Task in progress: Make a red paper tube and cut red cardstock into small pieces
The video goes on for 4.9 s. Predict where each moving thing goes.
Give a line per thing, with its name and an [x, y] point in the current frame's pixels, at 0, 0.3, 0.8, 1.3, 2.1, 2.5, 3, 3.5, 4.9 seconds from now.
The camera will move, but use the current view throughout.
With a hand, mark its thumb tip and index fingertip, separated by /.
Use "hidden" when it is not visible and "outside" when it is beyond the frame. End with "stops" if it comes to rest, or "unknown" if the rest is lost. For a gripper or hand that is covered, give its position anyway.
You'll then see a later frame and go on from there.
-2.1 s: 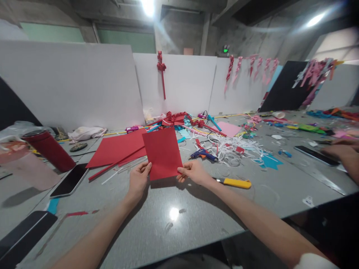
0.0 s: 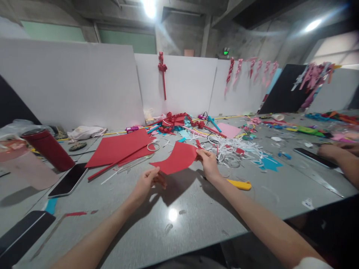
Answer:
small red cardstock sheet: [176, 160] [173, 170] [169, 194] [168, 195] [160, 179] stops
yellow utility knife: [236, 184] [236, 184] [236, 184] [236, 184] [226, 185] [203, 198] [203, 198] [197, 199] [193, 205]
left hand: [161, 168]/[164, 181] [150, 163]/[151, 163] [176, 192]/[179, 176] [176, 193]/[178, 177] [161, 171]/[159, 168] [162, 171]/[163, 162] [162, 171]/[163, 162] [168, 174]/[173, 169] [181, 184]/[173, 169]
right hand: [196, 151]/[196, 156] [193, 155]/[192, 162] [182, 167]/[185, 175] [186, 163]/[188, 170] [233, 192]/[232, 189] [214, 206]/[209, 199] [213, 205]/[208, 199] [207, 206]/[201, 197] [201, 213]/[193, 200]

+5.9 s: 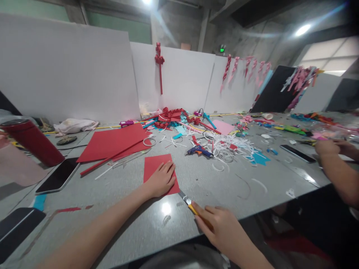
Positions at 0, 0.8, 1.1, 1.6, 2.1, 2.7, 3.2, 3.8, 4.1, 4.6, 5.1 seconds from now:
small red cardstock sheet: [160, 174] [161, 175] [160, 184] stops
yellow utility knife: [192, 207] [188, 196] [187, 209] [187, 205] [183, 195] [182, 185] [177, 175] [173, 170] [173, 166] [176, 149] [178, 150]
left hand: [175, 178]/[176, 167] [175, 179]/[175, 167] [175, 174]/[175, 175] [173, 173]/[174, 164] [173, 174]/[173, 163] [175, 178]/[174, 164] [175, 178]/[173, 164] [174, 178]/[171, 162] [175, 178]/[171, 162] [174, 179]/[172, 162] [169, 173]/[172, 164]
right hand: [198, 219]/[191, 205] [192, 200]/[187, 193] [193, 217]/[187, 205] [192, 211]/[186, 201] [188, 199]/[183, 193] [185, 189]/[182, 184] [178, 176]/[181, 176] [175, 171]/[178, 173] [174, 169]/[177, 171] [178, 152]/[179, 153] [173, 157]/[168, 156]

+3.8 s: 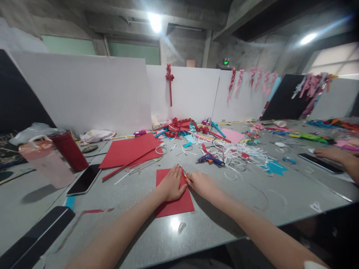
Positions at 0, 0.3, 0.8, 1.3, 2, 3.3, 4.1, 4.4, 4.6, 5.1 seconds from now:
small red cardstock sheet: [173, 191] [173, 192] [173, 190] [172, 190] [173, 191] [183, 180] [178, 158] [178, 159] [178, 159] [175, 155]
yellow utility knife: [186, 177] [183, 174] [186, 155] [202, 156] stops
left hand: [187, 185]/[182, 170] [187, 185]/[182, 170] [187, 186]/[184, 170] [182, 180]/[184, 171] [182, 180]/[184, 170] [168, 160]/[168, 164] [161, 157]/[160, 160] stops
right hand: [188, 178]/[190, 180] [186, 176]/[188, 178] [189, 159]/[190, 160] [184, 165]/[180, 164] [182, 166]/[181, 166] [185, 155]/[185, 158] [196, 155]/[195, 158] [196, 156]/[194, 158] [194, 158]/[192, 160] [197, 154]/[193, 151]

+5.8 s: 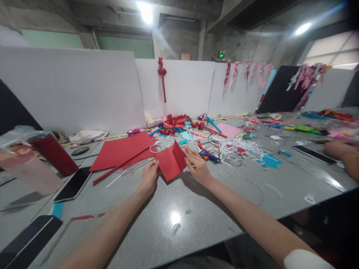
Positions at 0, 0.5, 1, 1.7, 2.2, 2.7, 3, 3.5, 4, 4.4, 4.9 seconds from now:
small red cardstock sheet: [171, 161] [171, 164] [171, 166] [171, 167] [171, 168] [171, 163] [176, 168] stops
right hand: [187, 160]/[181, 150] [174, 181]/[165, 175] [174, 183]/[164, 178] [173, 185]/[164, 180] [172, 185]/[164, 180] [181, 163]/[182, 149] [182, 163]/[181, 158] [182, 162]/[181, 161] [184, 158]/[192, 167] [184, 158]/[185, 165] [184, 159]/[182, 163]

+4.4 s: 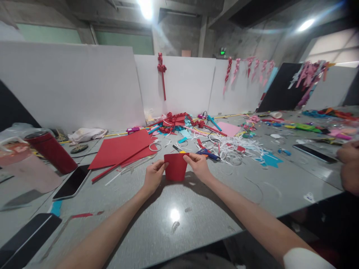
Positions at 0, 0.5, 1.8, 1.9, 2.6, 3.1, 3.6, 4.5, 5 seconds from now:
small red cardstock sheet: [176, 167] [176, 166] [176, 155] [175, 155] [173, 153] [174, 154] [173, 152] [162, 149] [166, 167]
left hand: [168, 163]/[170, 163] [169, 164]/[170, 164] [169, 164]/[169, 165] [168, 163]/[169, 164] [169, 164]/[169, 163] [168, 163]/[169, 166] [179, 168]/[178, 175] [172, 163]/[174, 169] [178, 175]/[174, 186]
right hand: [184, 157]/[185, 163] [184, 157]/[181, 162] [180, 161]/[181, 167] [179, 162]/[180, 167] [178, 165]/[177, 167] [180, 162]/[180, 167] [178, 161]/[178, 170] [196, 145]/[191, 148] [187, 161]/[186, 158]

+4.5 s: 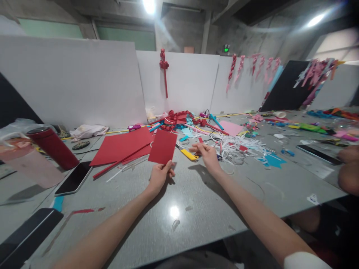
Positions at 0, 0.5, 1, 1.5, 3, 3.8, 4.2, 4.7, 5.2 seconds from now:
small red cardstock sheet: [163, 147] [167, 166] [168, 166] [164, 163] [164, 165] [164, 166] [164, 166] [165, 168] [167, 173]
yellow utility knife: [187, 153] [184, 153] [183, 155] [179, 160] [185, 188] [185, 189] [186, 189] [182, 188] [186, 196]
left hand: [173, 161]/[175, 167] [179, 173]/[175, 184] [177, 177]/[178, 169] [171, 170]/[173, 170] [174, 174]/[182, 172] [175, 172]/[178, 166] [174, 173]/[177, 163] [175, 175]/[178, 166] [178, 173]/[177, 164]
right hand: [197, 143]/[192, 146] [188, 160]/[187, 156] [187, 161]/[185, 158] [184, 164]/[182, 158] [193, 193]/[187, 184] [192, 194]/[186, 186] [191, 191]/[188, 185] [189, 190]/[186, 185] [193, 199]/[189, 192]

